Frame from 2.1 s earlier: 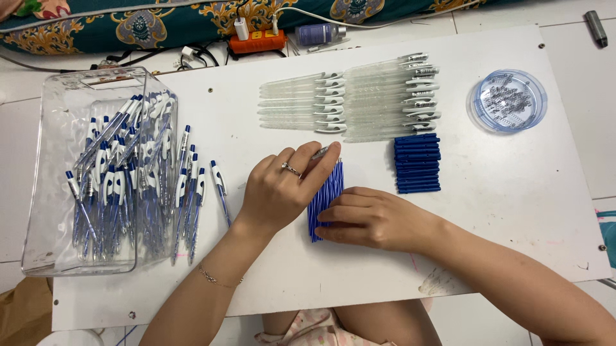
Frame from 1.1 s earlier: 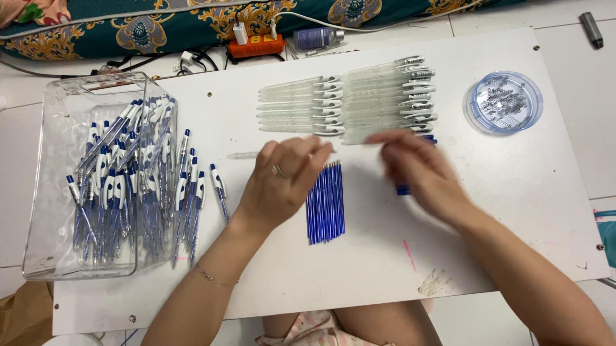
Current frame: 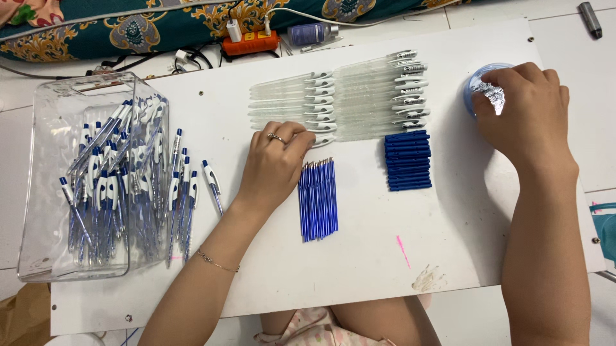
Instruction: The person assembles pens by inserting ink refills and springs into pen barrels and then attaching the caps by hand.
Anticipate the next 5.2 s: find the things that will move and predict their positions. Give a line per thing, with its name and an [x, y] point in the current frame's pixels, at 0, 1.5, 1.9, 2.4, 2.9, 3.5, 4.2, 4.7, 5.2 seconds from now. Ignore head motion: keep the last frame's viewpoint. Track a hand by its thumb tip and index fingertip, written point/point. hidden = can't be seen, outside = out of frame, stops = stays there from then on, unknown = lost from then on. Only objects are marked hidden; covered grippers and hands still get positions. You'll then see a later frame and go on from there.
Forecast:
clear pen with white clip: [214, 190] [218, 195] [264, 177] [335, 178] [338, 184] [327, 201] [318, 189] [318, 189] [313, 178]
blue pen plunger cap: [205, 164] [208, 168] [273, 164] [383, 157] [387, 162] [407, 157] [410, 142] stops
left hand: [298, 141]/[311, 138] [227, 199]/[207, 199] [265, 186]/[268, 173] [329, 179]/[338, 173] [334, 182]/[340, 184] [327, 196]/[345, 201] [320, 184]/[339, 188] [320, 183]/[338, 188] [315, 177]/[337, 166]
right hand: [481, 97]/[486, 78] [476, 91]/[483, 73] [412, 122]/[403, 111] [381, 147]/[383, 158] [388, 158]/[389, 160] [430, 148]/[432, 146] [436, 146]/[429, 142] [430, 148]/[424, 141] [384, 174]/[371, 148]

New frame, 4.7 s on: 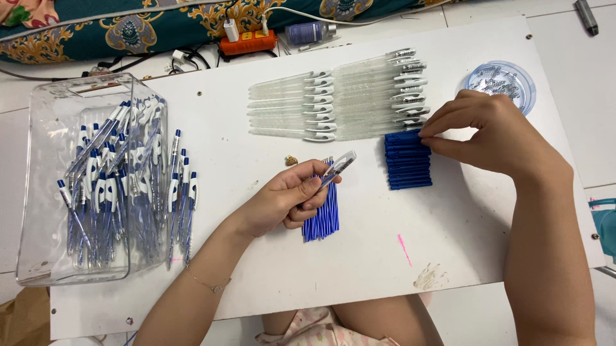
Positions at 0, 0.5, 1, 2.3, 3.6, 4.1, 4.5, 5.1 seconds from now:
clear pen with white clip: [317, 185] [313, 173] [295, 171] [274, 152] [287, 130] [289, 127] [291, 131] [291, 132]
left hand: [319, 179]/[337, 184] [314, 173]/[336, 162] [313, 168]/[320, 171] [277, 148]/[305, 135] [276, 132]/[288, 123] [284, 124]/[296, 131] [287, 131]/[301, 133] [306, 132]/[303, 134]
right hand: [428, 143]/[422, 136] [383, 170]/[370, 143] [352, 181]/[342, 182] [325, 215]/[322, 221] [478, 77]/[463, 59] [504, 62]/[497, 64] [496, 65]/[492, 71] [490, 68]/[488, 72]

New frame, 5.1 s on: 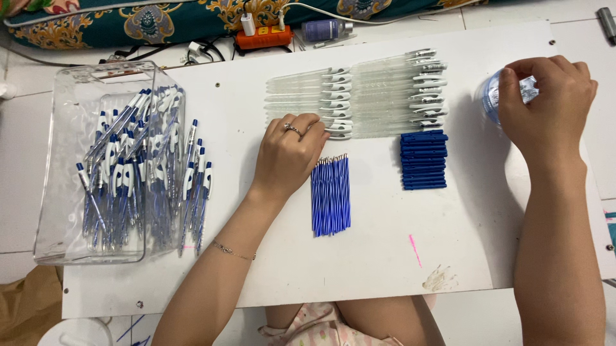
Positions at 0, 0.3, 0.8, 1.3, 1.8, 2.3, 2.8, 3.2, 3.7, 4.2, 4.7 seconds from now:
clear pen with white clip: [198, 189] [201, 184] [206, 175] [324, 169] [330, 180] [319, 177] [311, 170] [310, 169] [317, 173] [290, 157] [291, 154]
blue pen plunger cap: hidden hidden hidden [367, 155] [375, 169] [391, 155] [437, 134] [426, 137] stops
blue ink refill: hidden hidden hidden hidden hidden hidden [333, 164] [333, 164] [342, 173] [436, 107] [334, 195]
left hand: [322, 129]/[319, 131] [216, 153]/[215, 145] [220, 178]/[211, 150] [333, 161]/[347, 151] [350, 173]/[360, 164] [338, 173]/[366, 158] [311, 166]/[353, 151] [312, 164]/[353, 151] [347, 165]/[370, 169] [302, 146]/[336, 142] [310, 147]/[338, 133]
right hand: [511, 73]/[508, 77] [505, 74]/[504, 76] [499, 76]/[497, 77] [369, 161]/[364, 165] [374, 165]/[373, 171] [396, 155]/[389, 152] [434, 135]/[431, 132] [433, 142]/[425, 141] [387, 180]/[379, 160] [492, 101]/[499, 107] [340, 216]/[335, 225]

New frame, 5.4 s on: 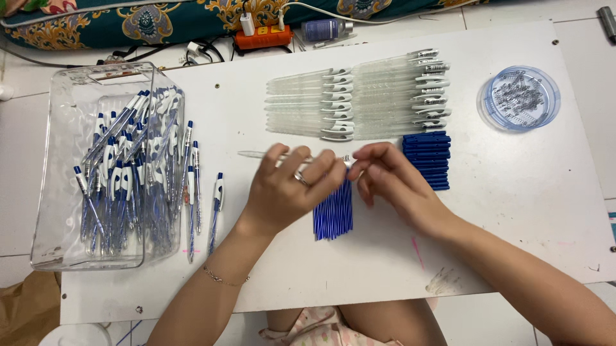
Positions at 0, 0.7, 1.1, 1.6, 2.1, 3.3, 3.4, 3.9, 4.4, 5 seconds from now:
clear pen with white clip: [295, 158] [297, 141] [304, 129] [309, 116] [311, 119] [321, 116] [321, 116] [321, 116] [321, 116] hidden
clear pen with white clip: [215, 217] [215, 217] [215, 217] [215, 217] [215, 217] [327, 187] [329, 189] [344, 201] [335, 192] [314, 178]
blue pen plunger cap: [220, 176] [220, 176] [220, 176] [220, 176] [220, 176] hidden hidden [377, 184] [392, 173] [432, 163]
left hand: [334, 163]/[341, 164] [308, 146]/[309, 141] [317, 120]/[325, 126] [295, 157]/[322, 124] [302, 138]/[328, 117] [367, 176]/[369, 176] [370, 178]/[374, 180] [382, 191]/[366, 179] [371, 181]/[373, 179] [342, 164]/[346, 165]
right hand: [370, 173]/[350, 166] [520, 98]/[517, 86] [493, 97]/[505, 80] [488, 100]/[503, 81] [487, 101]/[502, 83] [374, 169]/[368, 172] [374, 169]/[372, 172] [379, 179]/[383, 189] [406, 167]/[398, 164] [437, 168]/[434, 168]

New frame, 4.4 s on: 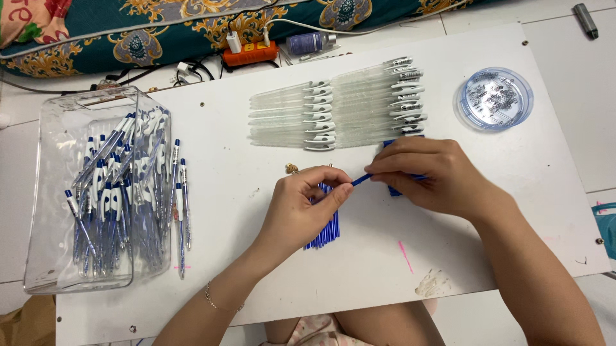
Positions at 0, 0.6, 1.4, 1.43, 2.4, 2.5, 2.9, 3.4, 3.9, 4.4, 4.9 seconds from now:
clear pen with white clip: [308, 199] [288, 187] [297, 198] [299, 197] [258, 168] [258, 168] [262, 168] [279, 158] [276, 123] [289, 111] [291, 114]
blue pen plunger cap: [369, 177] [408, 165] hidden hidden hidden hidden hidden hidden hidden hidden hidden
blue ink refill: hidden [332, 164] [353, 180] [353, 182] [313, 208] [310, 209] [309, 211] hidden hidden hidden hidden
left hand: [347, 187]/[350, 184] [318, 172]/[321, 173] [332, 179]/[338, 188] [335, 180]/[341, 189] [307, 150]/[309, 156] [309, 150]/[310, 157] [320, 165]/[323, 160] [331, 168]/[336, 168] [300, 122]/[296, 117] [317, 108]/[317, 110] [315, 110]/[317, 110]
right hand: [379, 170]/[371, 168] [412, 170]/[409, 170] [378, 194]/[369, 166] [372, 199]/[363, 169] [320, 216]/[316, 225] [316, 218]/[315, 228] [344, 189]/[325, 181] [358, 162]/[338, 162] [493, 97]/[479, 89] [483, 92]/[477, 90] [484, 88]/[479, 91]

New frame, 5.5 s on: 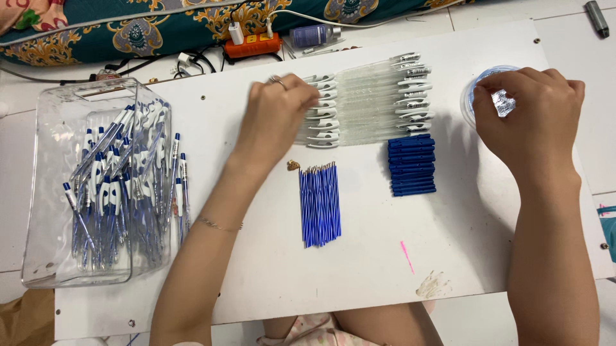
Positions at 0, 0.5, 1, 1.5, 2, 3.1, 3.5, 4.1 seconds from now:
clear pen with white clip: [185, 198] [182, 196] [220, 175] [317, 187] [322, 199] [283, 176] [290, 178] [299, 193]
clear pen with white clip: [180, 221] [178, 222] [210, 207] [255, 186] stops
blue pen plunger cap: hidden hidden [230, 134] [361, 170] [370, 178] [421, 130] [412, 150] hidden
blue ink refill: hidden hidden hidden hidden hidden [308, 162] [313, 167] [329, 188]
left hand: [310, 98]/[316, 96] [204, 205]/[195, 194] [219, 188]/[215, 164] [340, 175]/[351, 144] [351, 183]/[361, 156] [306, 160]/[314, 159] [307, 164]/[319, 165] [342, 184]/[348, 183]
right hand: [486, 91]/[483, 95] [468, 91]/[465, 95] [440, 104]/[436, 110] [363, 174]/[356, 167] [365, 176]/[366, 179] [428, 127]/[427, 129] [420, 157]/[417, 156] [367, 181]/[368, 180]

